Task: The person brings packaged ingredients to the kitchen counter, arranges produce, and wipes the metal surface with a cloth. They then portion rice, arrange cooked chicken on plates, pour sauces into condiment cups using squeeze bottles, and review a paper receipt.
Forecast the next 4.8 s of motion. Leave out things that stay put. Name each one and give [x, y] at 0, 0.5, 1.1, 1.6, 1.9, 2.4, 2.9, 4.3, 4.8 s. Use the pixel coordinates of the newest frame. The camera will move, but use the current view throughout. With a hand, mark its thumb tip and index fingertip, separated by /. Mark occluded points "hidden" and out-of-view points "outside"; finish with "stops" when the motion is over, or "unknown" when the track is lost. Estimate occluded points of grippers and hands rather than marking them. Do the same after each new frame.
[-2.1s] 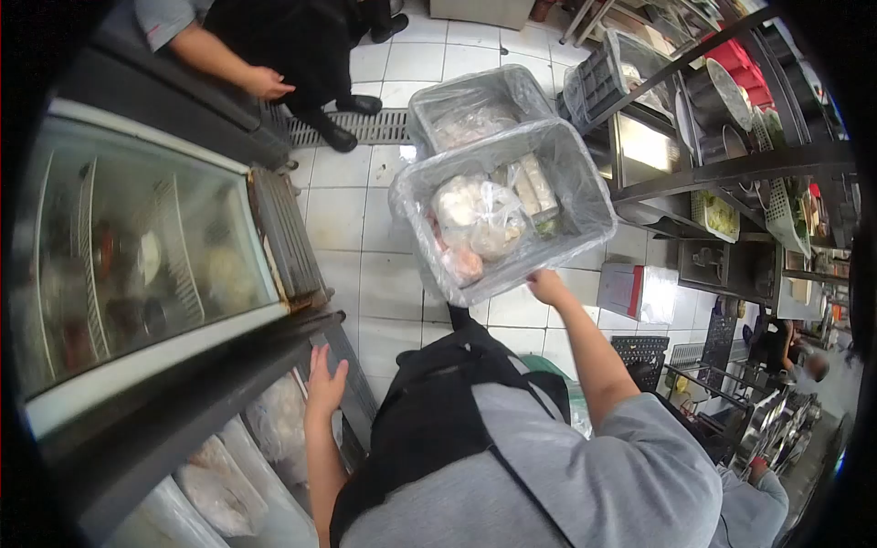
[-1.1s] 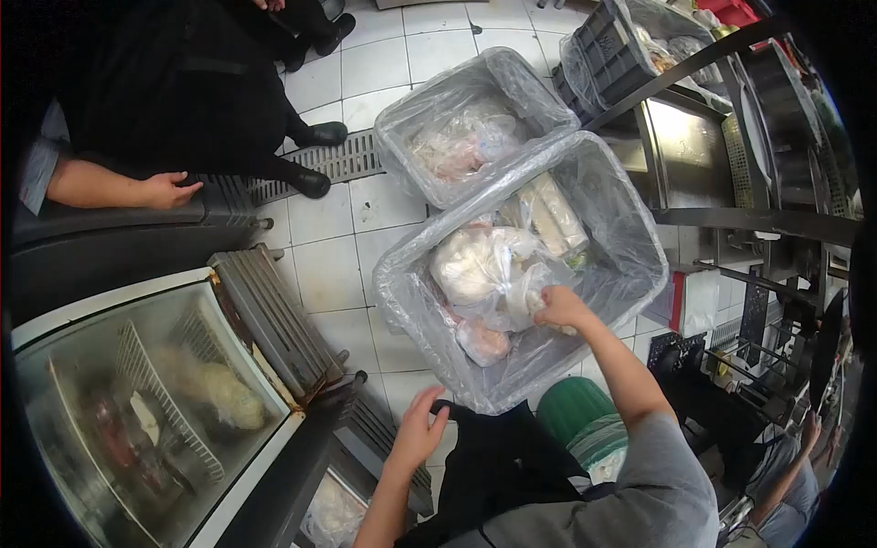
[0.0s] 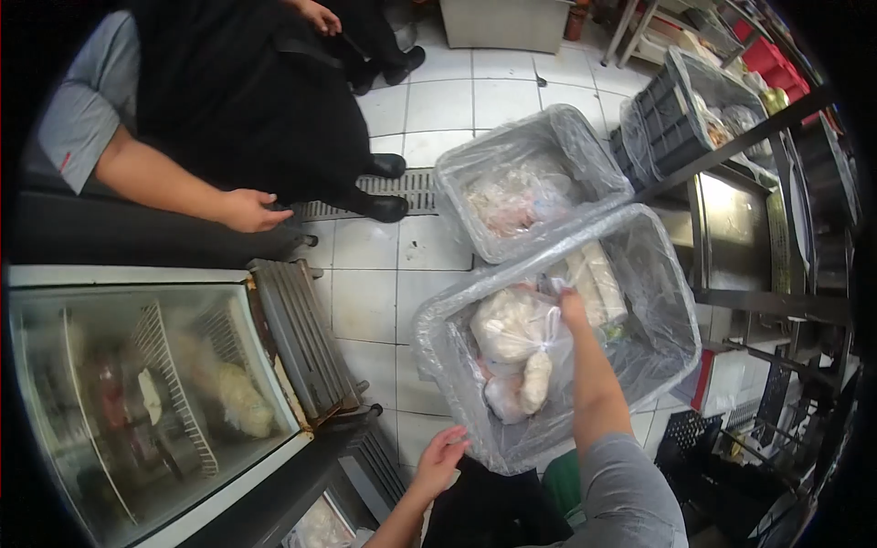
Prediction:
clear bag with tray of white rolls: [593, 284] [601, 323] [488, 423] [474, 255] [453, 255] [568, 110] [561, 14] [711, 21] [775, 59]
left hand: [461, 447]/[456, 426] [364, 475]/[366, 470] [258, 311]/[262, 303] [277, 195]/[283, 192] [358, 56]/[370, 54] [426, 10]/[432, 11] outside outside unknown
right hand: [559, 290]/[557, 295] [643, 346]/[640, 360] [608, 423]/[580, 470] [557, 279]/[503, 326] [592, 211]/[536, 256] [646, 98]/[618, 95] outside [754, 43]/[749, 32] unknown

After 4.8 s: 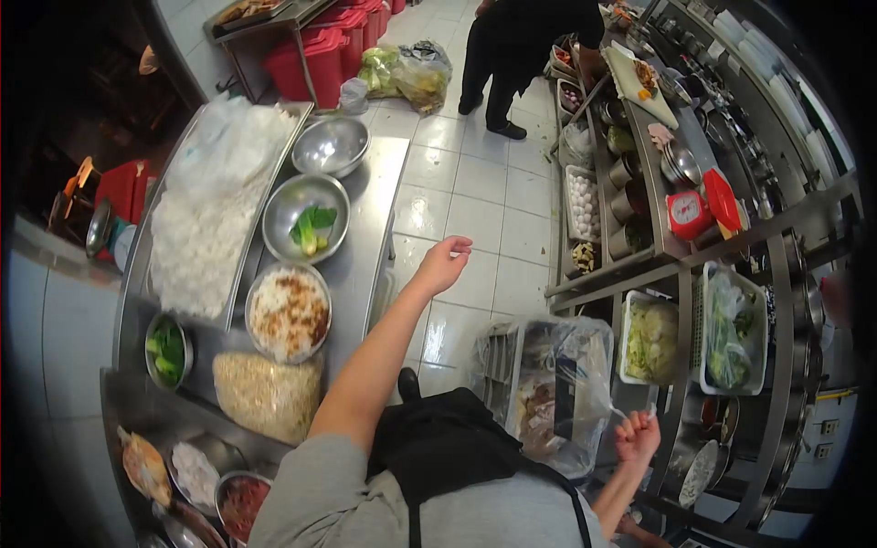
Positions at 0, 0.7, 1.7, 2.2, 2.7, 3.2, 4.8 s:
clear bag with tray of white rolls: [578, 388] [580, 218] [528, 111] [499, 55] [493, 30] [508, 28] outside
left hand: [466, 258]/[468, 242] [446, 110]/[448, 111] [357, 84]/[357, 88] [406, 44]/[402, 46] [389, 52]/[385, 59] [413, 33]/[413, 37] outside
right hand: [650, 411]/[645, 422] [635, 212]/[633, 223] [548, 90]/[548, 93] [509, 33]/[510, 35] [510, 15]/[509, 15] [523, 18]/[523, 17] outside

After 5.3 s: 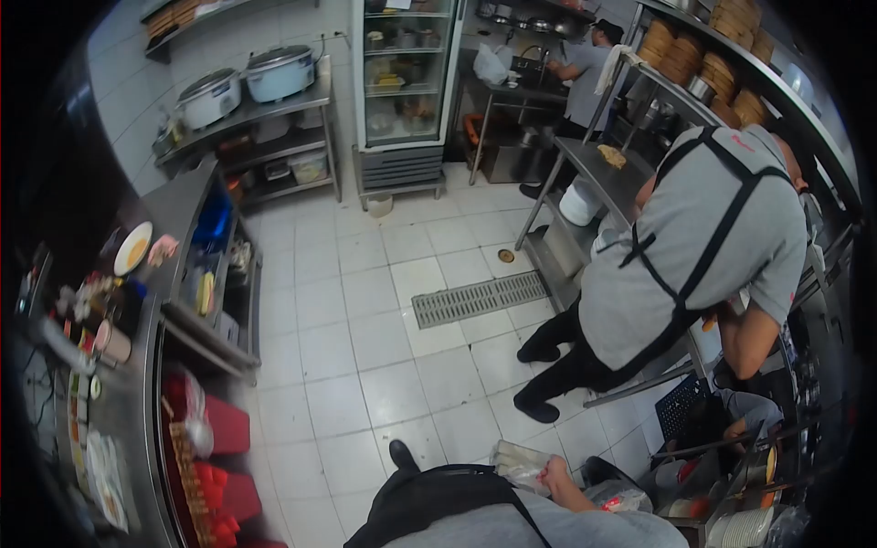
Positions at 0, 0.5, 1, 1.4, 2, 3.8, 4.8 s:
clear bag with tray of white rolls: [515, 450] [506, 368] [530, 224] [575, 145] [597, 153] hidden hidden

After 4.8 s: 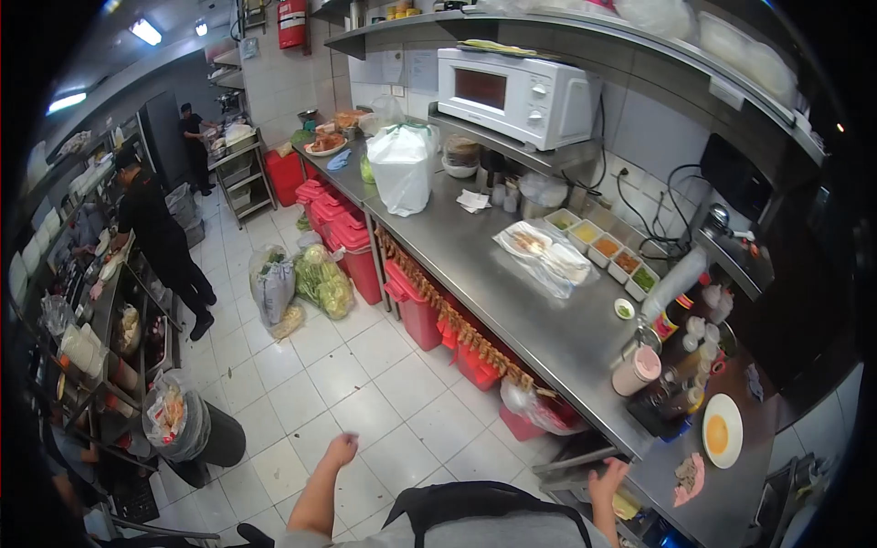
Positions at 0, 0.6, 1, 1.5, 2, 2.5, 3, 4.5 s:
blue cleaning cloth: [338, 160] [338, 160] [338, 160] [338, 160] [338, 160] [341, 159] [367, 153] [450, 233]
left hand: [356, 443]/[357, 438] [353, 448]/[352, 448] [332, 475]/[330, 476] [312, 287]/[312, 286] [314, 225]/[311, 223] [347, 156]/[342, 154] [373, 152]/[373, 147] [418, 209]/[428, 209]
right hand: [597, 475]/[609, 464] [496, 318]/[496, 315] [390, 283]/[388, 280] [380, 244]/[381, 243] [345, 200]/[345, 200] [362, 190]/[363, 188] [365, 197]/[365, 193] [426, 225]/[442, 224]

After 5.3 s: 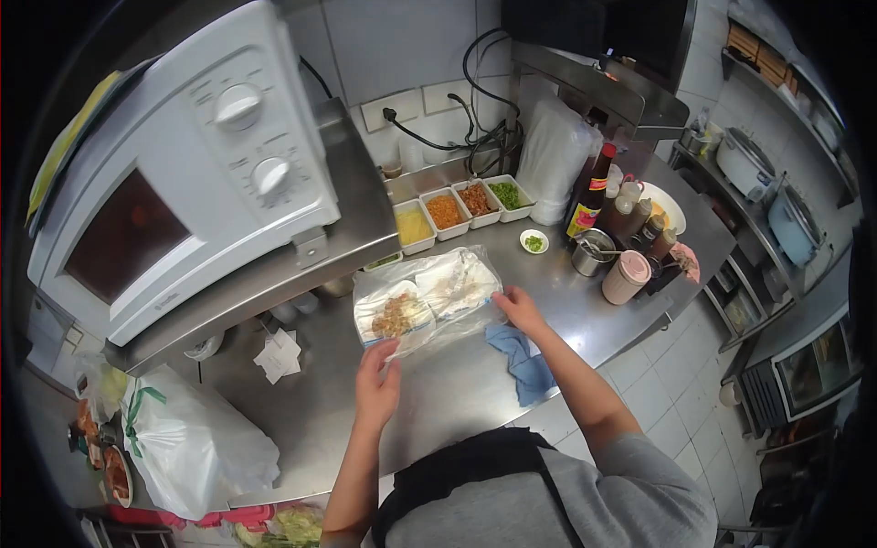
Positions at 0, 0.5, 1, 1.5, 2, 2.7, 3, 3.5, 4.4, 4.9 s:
clear plastic cover sheet: [426, 299] [414, 296] [419, 292] [435, 293] [422, 302] [426, 306] [424, 299] [433, 296] [435, 282] [429, 291]
white tray of fish in yellow sauce: [458, 282] [458, 282] [463, 288] [471, 298] [473, 291] [476, 269] [476, 269] [472, 278] [471, 266] [471, 266]
left hand: [396, 363]/[396, 347] [454, 292]/[458, 280] [459, 290]/[458, 264] [475, 307]/[475, 275] [393, 310]/[375, 294] [363, 348]/[366, 352] [385, 344]/[359, 336] [415, 336]/[374, 323] [414, 322]/[373, 312] [357, 386]/[336, 382]
right hand: [499, 299]/[502, 293] [481, 315]/[475, 304] [495, 288]/[493, 282] [499, 304]/[499, 291] [502, 288]/[498, 280] [510, 265]/[510, 251] [471, 318]/[462, 306] [506, 282]/[508, 267] [498, 260]/[507, 259] [524, 269]/[524, 261]

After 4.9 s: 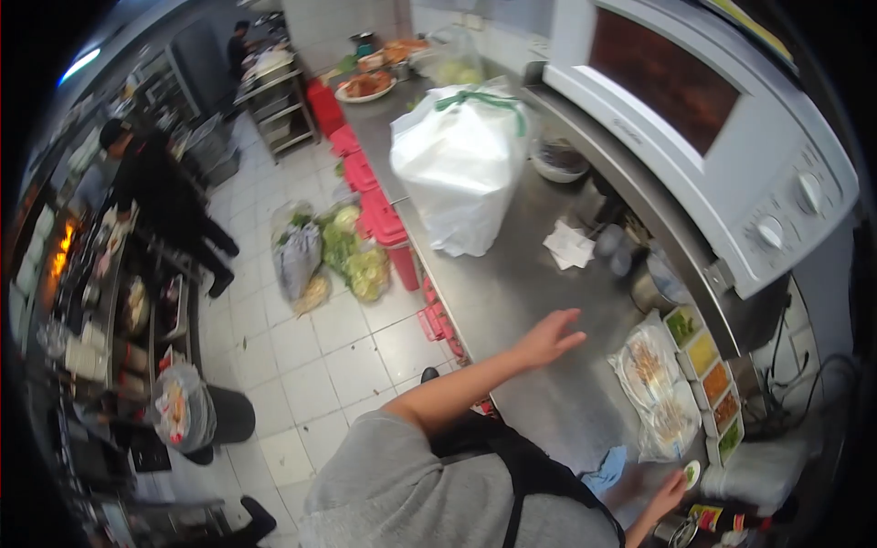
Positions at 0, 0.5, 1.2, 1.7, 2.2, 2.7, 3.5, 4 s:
blue cleaning cloth: [604, 470] [569, 436] [363, 270] [372, 137] [386, 133] [391, 135] [389, 144] [389, 144]
bagged green lettuce: hidden [431, 129] [431, 129] [431, 129] [431, 129] [431, 129] [424, 111] [418, 87]
left hand: [577, 336]/[573, 313] [403, 335]/[406, 327] [273, 382]/[274, 382] [275, 357]/[277, 359] [267, 300]/[268, 305] [293, 245]/[297, 248] [295, 229]/[299, 230] [271, 255]/[273, 257]
right hand: [673, 472]/[676, 471] [549, 441]/[574, 419] [366, 248]/[368, 244] [360, 123]/[375, 115] [360, 136]/[374, 123] [364, 133]/[373, 121] [404, 141]/[429, 127] [384, 112]/[395, 101]

